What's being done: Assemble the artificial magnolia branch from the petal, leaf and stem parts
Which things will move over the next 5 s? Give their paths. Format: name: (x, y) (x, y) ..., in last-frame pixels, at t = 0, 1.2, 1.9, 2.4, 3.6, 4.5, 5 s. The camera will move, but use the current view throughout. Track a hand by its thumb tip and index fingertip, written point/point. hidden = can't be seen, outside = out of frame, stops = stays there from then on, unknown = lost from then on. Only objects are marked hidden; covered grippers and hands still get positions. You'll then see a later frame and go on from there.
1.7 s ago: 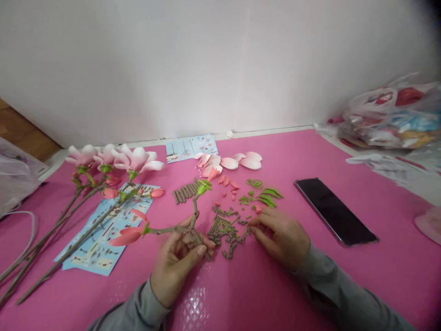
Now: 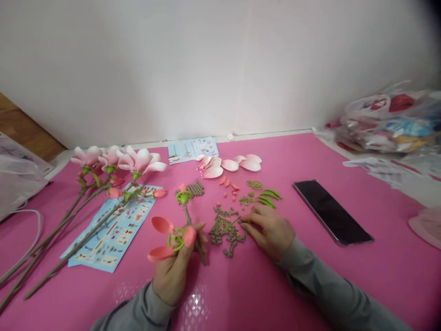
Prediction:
magnolia branch with coral petals: (185, 234) (182, 222) (190, 227) (199, 236) (204, 261) (208, 263) (198, 255)
left hand: (195, 236)/(204, 227) (184, 228)/(193, 228) (187, 227)/(199, 238) (193, 237)/(206, 253) (211, 276)/(214, 275) unknown
right hand: (244, 222)/(242, 222) (246, 217)/(244, 218) (243, 231)/(236, 231) (213, 241)/(208, 240) (219, 263)/(216, 265) (216, 292)/(229, 301) (227, 267)/(223, 262)

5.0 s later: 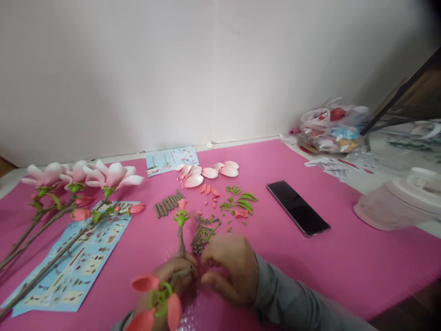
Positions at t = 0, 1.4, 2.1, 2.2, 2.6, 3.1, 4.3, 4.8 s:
magnolia branch with coral petals: (176, 268) (152, 261) (151, 261) (150, 261) (151, 263) (151, 264) (148, 271) (155, 271)
small green bud base: hidden hidden hidden hidden hidden hidden (198, 249) (195, 261)
left hand: (192, 273)/(194, 277) (174, 252)/(179, 252) (175, 252)/(180, 250) (176, 251)/(181, 250) (176, 252)/(182, 251) (174, 251)/(178, 254) (183, 258)/(180, 264) (182, 258)/(183, 261)
right hand: (203, 275)/(201, 270) (224, 209)/(225, 212) (219, 215)/(216, 214) (218, 216)/(210, 216) (211, 222)/(208, 221) (214, 221)/(214, 222) (199, 255)/(184, 246) (196, 260)/(191, 261)

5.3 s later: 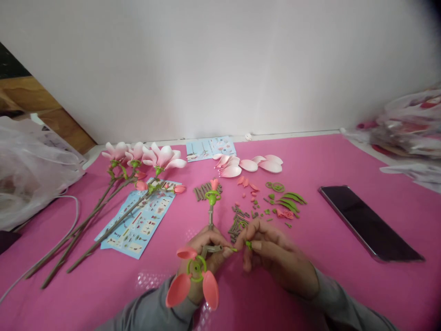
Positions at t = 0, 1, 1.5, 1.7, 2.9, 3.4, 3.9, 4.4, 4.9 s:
magnolia branch with coral petals: (205, 250) (215, 254) (199, 244) (197, 243) (211, 253) (212, 259) (208, 256) stops
thin green connector pin: (234, 250) (241, 256) (226, 242) (226, 240) (235, 253) (234, 259) (234, 254) (234, 258) (237, 258)
small green bud base: (249, 245) (251, 245) (252, 246) (248, 242) (242, 255) (240, 261) (240, 255) (240, 259) (242, 259)
left hand: (230, 246)/(230, 253) (239, 267)/(236, 256) (221, 241)/(221, 245) (220, 240)/(219, 243) (233, 251)/(231, 254) (233, 260)/(233, 262) (237, 255)/(233, 255) (236, 255)/(233, 259) unknown
right hand: (250, 243)/(247, 244) (247, 256)/(248, 262) (250, 252)/(240, 247) (245, 245)/(238, 239) (244, 253)/(242, 251) (243, 261)/(240, 258) (244, 250)/(236, 250) (243, 256)/(240, 255) (244, 257)/(244, 258)

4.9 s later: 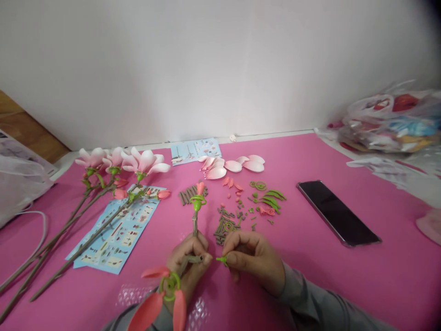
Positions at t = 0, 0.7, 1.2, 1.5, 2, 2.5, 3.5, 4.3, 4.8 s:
magnolia branch with coral petals: (191, 260) (187, 258) (184, 254) (185, 251) (189, 257) (195, 261) (197, 268) (196, 269) (204, 260)
thin green connector pin: (218, 259) (211, 252) hidden hidden hidden hidden hidden hidden hidden
small green bud base: (224, 260) (215, 251) (209, 244) (210, 244) (216, 249) (219, 254) (219, 261) (219, 259) (229, 249)
small coral flower bud: hidden hidden hidden hidden (222, 250) (224, 254) (224, 261) (223, 259) (235, 248)
right hand: (225, 258)/(226, 259) (228, 233)/(225, 235) (227, 206)/(226, 208) (223, 202)/(224, 203) (225, 250)/(220, 250) (227, 256)/(224, 257) (226, 262)/(228, 266) (228, 258)/(225, 262) (238, 246)/(235, 249)

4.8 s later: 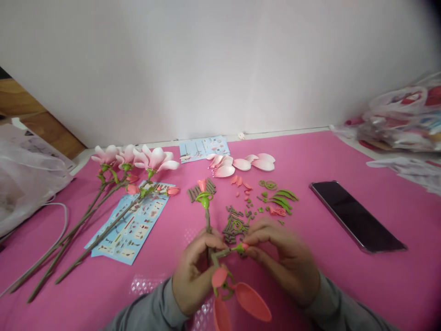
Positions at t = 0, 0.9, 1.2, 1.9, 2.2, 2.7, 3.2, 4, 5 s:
magnolia branch with coral petals: (214, 257) (216, 261) (216, 261) (215, 264) (219, 269) (220, 270) (222, 271) (234, 268) (240, 279)
small green bud base: (239, 248) (240, 254) (241, 257) (238, 260) (240, 265) (240, 265) (243, 262) (250, 251) (256, 262)
small coral flower bud: (245, 247) (246, 253) (246, 257) (245, 259) (245, 263) (246, 262) (249, 259) (254, 247) hidden
left hand: (228, 267)/(225, 256) (227, 260)/(234, 258) (229, 265)/(235, 261) (230, 268)/(237, 264) (234, 273)/(240, 273) (237, 278)/(239, 270) (230, 272)/(242, 265) (230, 278)/(234, 251) (238, 275)/(238, 287)
right hand: (248, 246)/(245, 249) (251, 251)/(246, 255) (252, 255)/(246, 258) (248, 258)/(244, 261) (249, 262)/(245, 268) (250, 263)/(249, 272) (250, 262)/(245, 267) (250, 248)/(249, 263) (259, 250)/(263, 274)

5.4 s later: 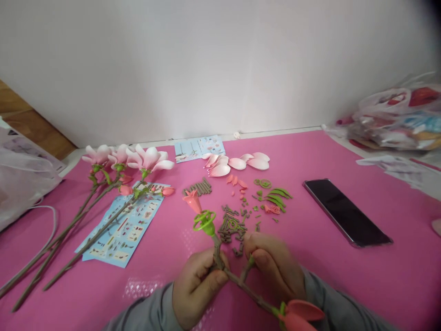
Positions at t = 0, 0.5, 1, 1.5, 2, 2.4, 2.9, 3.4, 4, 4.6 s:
magnolia branch with coral petals: (233, 277) (230, 273) (229, 283) (217, 291) (216, 292) (235, 253) (230, 247) (227, 251) (231, 251) (219, 242)
small green bud base: (252, 260) (247, 253) (243, 261) (239, 277) (237, 278) (249, 233) (236, 223) (236, 225) (237, 223) (214, 213)
small coral flower bud: hidden (251, 247) (245, 255) (241, 271) (240, 272) (251, 226) (236, 217) (235, 219) (236, 217) (211, 209)
left hand: (228, 271)/(225, 283) (226, 273)/(229, 275) (233, 286)/(226, 287) (235, 288)/(229, 301) (235, 289)/(232, 296) (224, 257)/(235, 244) (224, 251)/(228, 242) (221, 252)/(226, 247) (227, 263)/(230, 258) (218, 255)/(226, 246)
right hand: (260, 252)/(257, 270) (240, 263)/(240, 264) (236, 274)/(239, 276) (240, 280)/(228, 269) (239, 277)/(233, 277) unknown

